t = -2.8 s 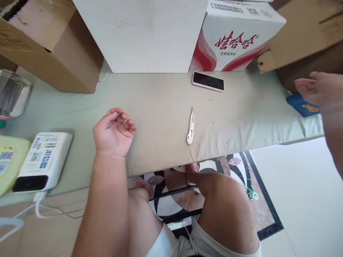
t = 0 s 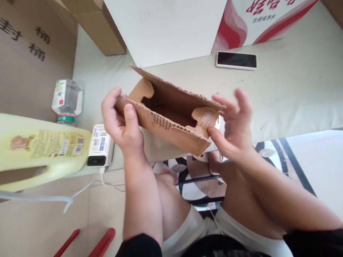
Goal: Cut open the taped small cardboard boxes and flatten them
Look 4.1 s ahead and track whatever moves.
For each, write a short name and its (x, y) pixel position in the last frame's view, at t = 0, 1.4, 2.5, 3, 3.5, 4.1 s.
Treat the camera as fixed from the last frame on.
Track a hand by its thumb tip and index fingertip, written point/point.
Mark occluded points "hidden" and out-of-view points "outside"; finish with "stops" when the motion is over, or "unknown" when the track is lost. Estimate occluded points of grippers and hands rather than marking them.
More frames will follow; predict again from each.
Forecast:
small brown cardboard box with torn tape: (171, 114) (170, 120) (195, 89) (181, 122) (174, 123) (173, 123)
left hand: (129, 106)/(121, 91) (133, 112)/(139, 97) (167, 113)/(172, 125) unknown
right hand: (208, 130)/(214, 98) (217, 123)/(212, 101) (223, 118)/(213, 98) (204, 142)/(189, 123) (204, 139)/(191, 123) (214, 123)/(204, 113)

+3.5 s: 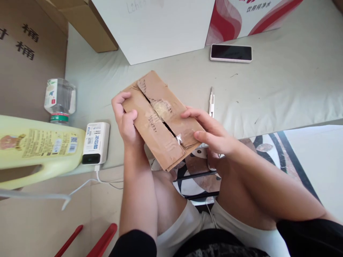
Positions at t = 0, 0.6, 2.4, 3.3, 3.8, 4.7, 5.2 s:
white utility knife: (212, 104) (212, 104) (259, 162) (234, 173) (225, 178) (224, 176) (228, 168)
left hand: (136, 115)/(128, 97) (137, 112)/(129, 99) (140, 108)/(133, 97) (140, 110)/(134, 97) (132, 105)/(128, 99) (134, 105)/(131, 99) (139, 109)/(132, 98)
right hand: (192, 135)/(180, 119) (205, 120)/(196, 109) (259, 173)/(241, 174) unknown

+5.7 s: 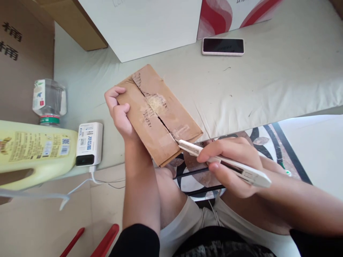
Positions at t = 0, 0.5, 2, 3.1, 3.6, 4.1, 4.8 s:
small brown cardboard box with torn tape: (158, 115) (160, 115) (160, 90) (166, 89) (169, 105) (155, 96) (151, 84)
white utility knife: (224, 162) (246, 123) (212, 107) stops
left hand: (129, 105)/(123, 94) (129, 104)/(122, 94) (128, 102)/(124, 104) (117, 96)/(130, 100) unknown
right hand: (209, 160)/(202, 165) (232, 126)/(226, 119) (195, 116)/(192, 109) (216, 95)/(209, 105) (228, 94)/(220, 99) (222, 94)/(218, 94) (202, 110)/(202, 107)

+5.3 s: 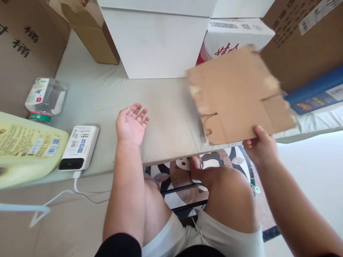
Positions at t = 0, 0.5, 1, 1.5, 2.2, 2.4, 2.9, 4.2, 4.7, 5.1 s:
small brown taped cardboard box: (92, 32) (92, 32) (92, 32) (92, 32) (121, 118) (148, 129) (179, 114) (225, 142) (208, 134) (213, 121)
left hand: (127, 106)/(137, 105) (129, 106)/(137, 106) (117, 107)/(125, 107) (91, 111)/(100, 113) (72, 117)/(78, 112) (85, 107)/(106, 103) (126, 107)/(139, 107) (175, 136)/(164, 121) (160, 134)/(162, 130) (154, 142)/(165, 137)

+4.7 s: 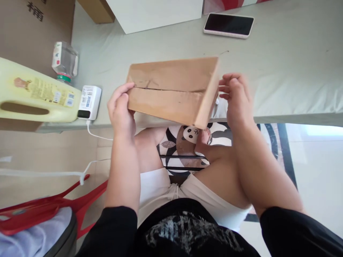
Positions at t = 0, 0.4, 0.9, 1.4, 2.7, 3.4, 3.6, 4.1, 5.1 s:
small brown taped cardboard box: (173, 91) (145, 64) (160, 92) (160, 93) (165, 94) (165, 93) (165, 92) (166, 93) (162, 92)
white utility knife: (216, 106) (216, 106) (216, 106) (216, 106) (200, 88) (219, 136) (202, 141) (198, 138) (209, 88)
left hand: (125, 91)/(130, 87) (119, 98)/(141, 98) (135, 109)/(129, 95) (151, 102)/(163, 91) (170, 92)/(167, 74) (171, 90)/(166, 71) (171, 91)/(166, 71) (171, 90)/(167, 71) (179, 137)/(155, 94)
right hand: (227, 80)/(216, 81) (186, 115)/(174, 96) (190, 108)/(181, 96) (186, 112)/(178, 103) (200, 104)/(201, 101) (207, 131)/(199, 136) (195, 139)/(191, 145) (192, 133)/(188, 140) (195, 107)/(203, 89)

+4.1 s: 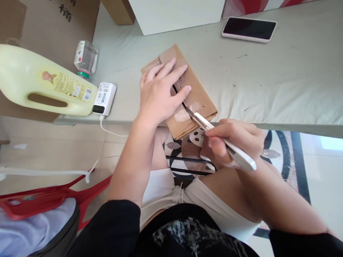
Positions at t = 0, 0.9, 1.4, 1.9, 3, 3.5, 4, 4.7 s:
small brown taped cardboard box: (179, 93) (181, 91) (174, 84) (169, 81) (172, 76) (175, 77) (167, 78) (170, 85)
white utility knife: (222, 139) (227, 90) (223, 86) (216, 93) (223, 88) stops
left hand: (188, 90)/(186, 71) (194, 138)/(175, 92) (165, 120)/(152, 93) (145, 108)/(128, 81) (148, 101)/(150, 91) (160, 103)/(159, 96) unknown
right hand: (212, 134)/(207, 141) (209, 109)/(218, 92) (210, 108)/(216, 96) (205, 110)/(207, 99) (200, 114)/(196, 101) (198, 117)/(195, 101) (192, 122)/(191, 105) (196, 119)/(195, 99)

